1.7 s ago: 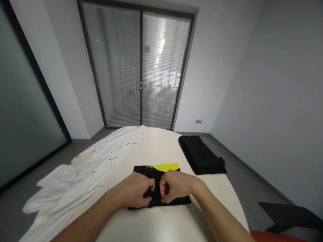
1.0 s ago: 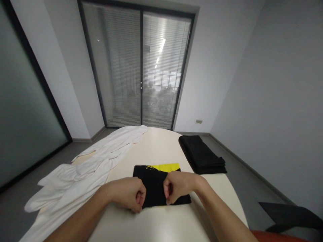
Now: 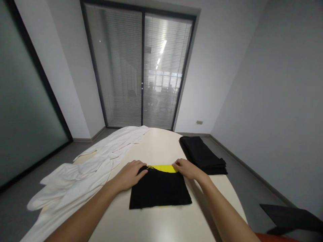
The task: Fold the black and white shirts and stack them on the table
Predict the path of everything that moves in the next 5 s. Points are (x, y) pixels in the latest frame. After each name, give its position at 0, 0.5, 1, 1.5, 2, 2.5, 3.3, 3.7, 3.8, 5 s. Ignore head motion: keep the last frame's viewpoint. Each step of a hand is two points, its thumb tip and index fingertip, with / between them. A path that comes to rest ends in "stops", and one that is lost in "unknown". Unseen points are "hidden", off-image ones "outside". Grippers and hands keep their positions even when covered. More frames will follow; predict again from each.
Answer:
black shirt with yellow print: (159, 186) (160, 196) (161, 197) (163, 187) (166, 188) (166, 187) (168, 178) (168, 177) (168, 178) (190, 156)
left hand: (148, 171)/(148, 167) (149, 172)/(140, 183) (151, 177)/(142, 184) (150, 175)/(144, 185) (157, 185)/(159, 168) (156, 191)/(158, 169) (158, 185)/(159, 165) (157, 185)/(156, 164) unknown
right hand: (172, 164)/(174, 167) (171, 164)/(175, 169) (182, 178)/(188, 184) (174, 159)/(174, 160) (165, 164)/(166, 156) (174, 169)/(181, 178) (172, 162)/(176, 165) (172, 163)/(176, 164) (171, 161)/(176, 164) (191, 139)/(190, 137)

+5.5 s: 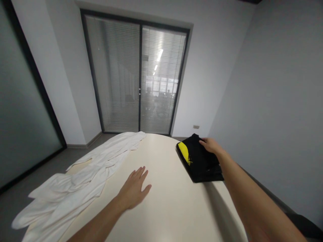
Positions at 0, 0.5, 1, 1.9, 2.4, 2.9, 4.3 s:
white shirt: (82, 191) (82, 191) (82, 191) (82, 191) (82, 191) (83, 187) (150, 194)
left hand: (151, 185)/(148, 172) (150, 185)/(148, 172) (150, 186)/(148, 172) (129, 169)/(125, 160) (118, 164)/(114, 162) (113, 161)/(109, 160) (149, 181)/(150, 182)
right hand: (200, 141)/(201, 141) (205, 151)/(205, 147) (183, 152)/(187, 146) (164, 162)/(166, 160) (165, 168)/(167, 162) (165, 169)/(167, 163) (162, 167)/(163, 174)

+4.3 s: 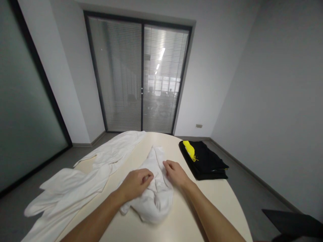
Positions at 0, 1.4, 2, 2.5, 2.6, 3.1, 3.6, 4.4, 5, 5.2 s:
white shirt: (153, 188) (153, 204) (152, 203) (151, 207) (151, 206) (156, 202) (151, 199) (145, 187) (148, 184) (150, 177)
left hand: (151, 177)/(153, 177) (151, 171)/(152, 167) (146, 163)/(142, 164) (149, 167)/(151, 163) (148, 167)/(146, 157) (152, 178)/(150, 165) (142, 162)/(140, 161) (128, 156)/(123, 147) (139, 169)/(141, 170) (131, 160)/(133, 159)
right hand: (164, 163)/(165, 170) (161, 167)/(160, 162) (167, 164)/(164, 162) (154, 166)/(154, 167) (158, 162)/(157, 165) (169, 158)/(167, 161) (168, 166)/(168, 155) (182, 165)/(172, 163) (179, 171)/(173, 168) (182, 167)/(176, 166)

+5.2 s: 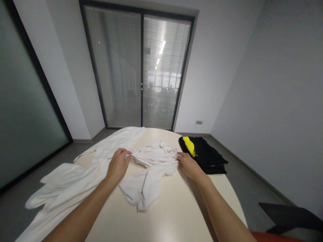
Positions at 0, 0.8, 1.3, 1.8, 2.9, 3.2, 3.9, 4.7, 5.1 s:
white shirt: (149, 171) (154, 168) (155, 168) (157, 162) (153, 167) (158, 190) (159, 194) (157, 195) (155, 194)
right hand: (182, 162)/(175, 161) (176, 165)/(174, 164) (170, 179)/(163, 174) (180, 160)/(175, 153) (183, 154)/(179, 150) (185, 151)/(179, 155) (178, 173)/(176, 173) (183, 158)/(184, 156) (174, 161)/(171, 158)

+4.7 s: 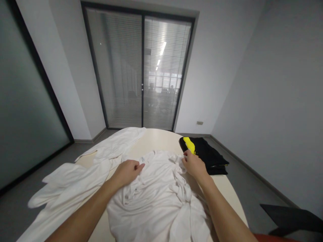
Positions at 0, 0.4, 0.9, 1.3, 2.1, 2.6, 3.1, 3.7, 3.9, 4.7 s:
white shirt: (157, 195) (156, 194) (157, 192) (155, 195) (152, 194) (152, 194) (150, 194) (151, 182) (151, 180) (146, 178)
left hand: (142, 165)/(138, 171) (131, 165)/(132, 159) (137, 166)/(142, 153) (141, 173)/(148, 172) (124, 161)/(128, 151) (126, 154)/(121, 147) (116, 154)/(120, 155) (122, 142)/(125, 139) (129, 140)/(127, 133) (135, 148)/(135, 147)
right hand: (184, 158)/(185, 157) (174, 162)/(172, 159) (187, 152)/(184, 148) (174, 161)/(169, 155) (167, 170)/(169, 159) (167, 170)/(169, 160) (173, 160)/(174, 159) (176, 143)/(175, 143) (173, 139)/(174, 136) (161, 145)/(161, 143)

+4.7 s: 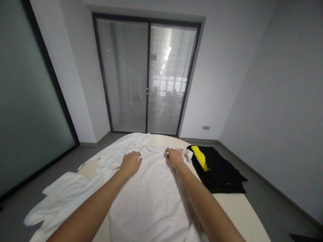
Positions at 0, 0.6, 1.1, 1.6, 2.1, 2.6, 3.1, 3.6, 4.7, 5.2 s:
white shirt: (151, 194) (152, 189) (150, 189) (148, 189) (150, 189) (148, 188) (152, 189) (155, 190) (157, 191) (158, 196)
left hand: (140, 159)/(140, 156) (143, 168)/(144, 160) (144, 169)/(144, 164) (129, 153)/(122, 145) (139, 164)/(137, 155) (138, 165)/(133, 157) stops
right hand: (168, 155)/(167, 153) (165, 152)/(165, 142) unknown

